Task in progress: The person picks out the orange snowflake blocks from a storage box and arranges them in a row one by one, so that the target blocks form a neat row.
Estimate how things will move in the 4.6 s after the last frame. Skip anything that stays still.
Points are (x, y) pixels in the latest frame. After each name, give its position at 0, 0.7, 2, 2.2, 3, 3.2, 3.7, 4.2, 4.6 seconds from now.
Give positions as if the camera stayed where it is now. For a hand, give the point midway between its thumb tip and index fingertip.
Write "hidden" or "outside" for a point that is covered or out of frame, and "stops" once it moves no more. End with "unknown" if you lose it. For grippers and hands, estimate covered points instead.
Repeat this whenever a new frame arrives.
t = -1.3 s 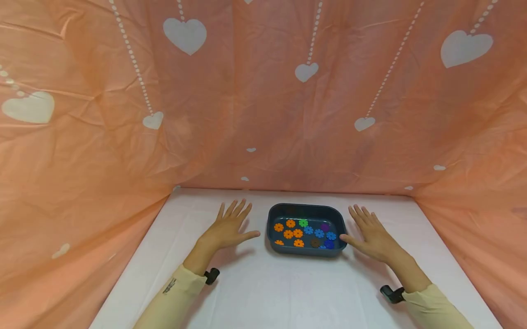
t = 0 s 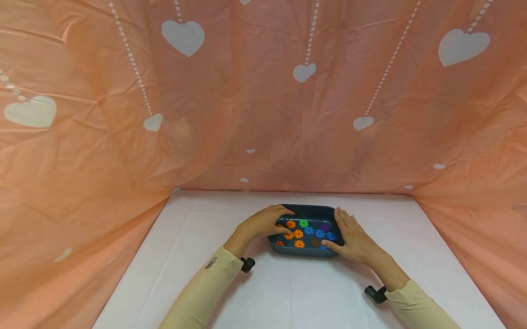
orange snowflake block: (298, 234) (298, 234) (299, 234) (301, 232) (286, 223) (280, 219) (261, 217) (252, 224) (249, 230)
left hand: (290, 225) (296, 230) (296, 235) (297, 233) (282, 224) (275, 222) (256, 220) (247, 228) (245, 233)

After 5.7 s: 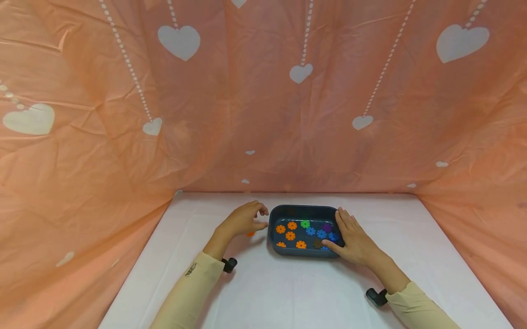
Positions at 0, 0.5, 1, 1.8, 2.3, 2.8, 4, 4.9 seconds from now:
orange snowflake block: (290, 236) (290, 236) (290, 236) (290, 236) (291, 236) (292, 234) (261, 219) (240, 229)
left hand: (264, 221) (283, 223) (289, 231) (288, 237) (287, 238) (288, 236) (257, 222) (236, 233)

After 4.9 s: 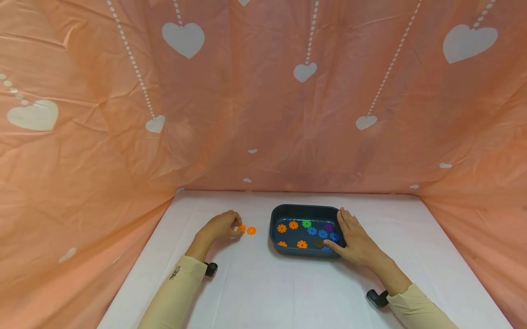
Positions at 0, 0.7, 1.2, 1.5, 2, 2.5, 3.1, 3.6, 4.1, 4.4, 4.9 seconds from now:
left hand: (237, 232) (237, 233) (239, 232) (247, 225) (269, 216) (287, 219) (291, 225) (291, 226) (291, 227) stops

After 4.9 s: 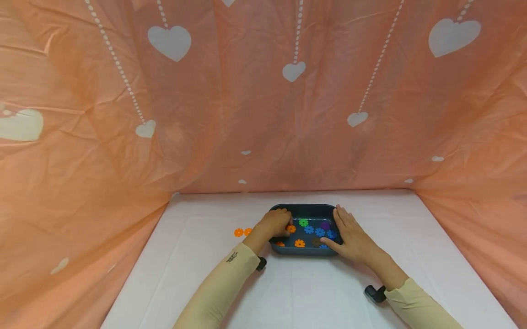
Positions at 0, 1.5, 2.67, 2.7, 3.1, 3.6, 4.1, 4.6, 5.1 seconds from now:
orange snowflake block: (291, 228) (278, 216) (235, 228) (234, 228) (228, 232) (229, 232) (228, 232) hidden hidden
left hand: (287, 230) (274, 219) (231, 232) (230, 232) (225, 235) (225, 236) (225, 235) (241, 225) (263, 222)

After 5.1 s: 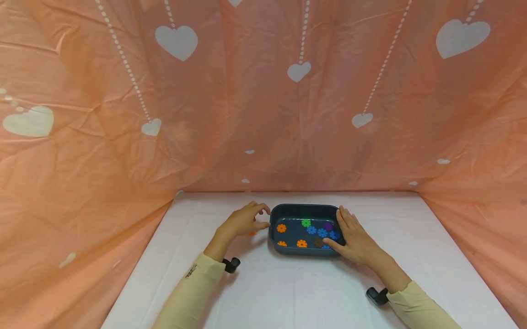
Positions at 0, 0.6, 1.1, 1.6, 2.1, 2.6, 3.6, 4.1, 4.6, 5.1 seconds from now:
orange snowflake block: (281, 228) (281, 228) (281, 228) (281, 228) (282, 230) (282, 231) (278, 222) (267, 216) (251, 217) (234, 224)
left hand: (266, 221) (279, 223) (280, 226) (280, 230) (278, 234) (278, 234) (274, 225) (263, 219) (247, 221) (231, 228)

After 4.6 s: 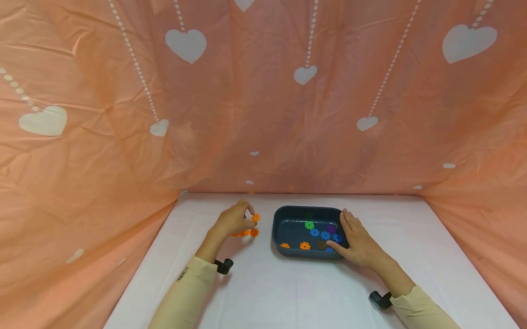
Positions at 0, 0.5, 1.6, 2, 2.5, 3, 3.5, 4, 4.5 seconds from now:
orange snowflake block: (255, 218) (238, 224) (226, 231) (226, 232) hidden hidden hidden (227, 233) (227, 233)
left hand: (251, 221) (235, 227) (222, 235) (222, 235) (231, 227) (260, 224) (281, 228) (295, 237) (304, 244)

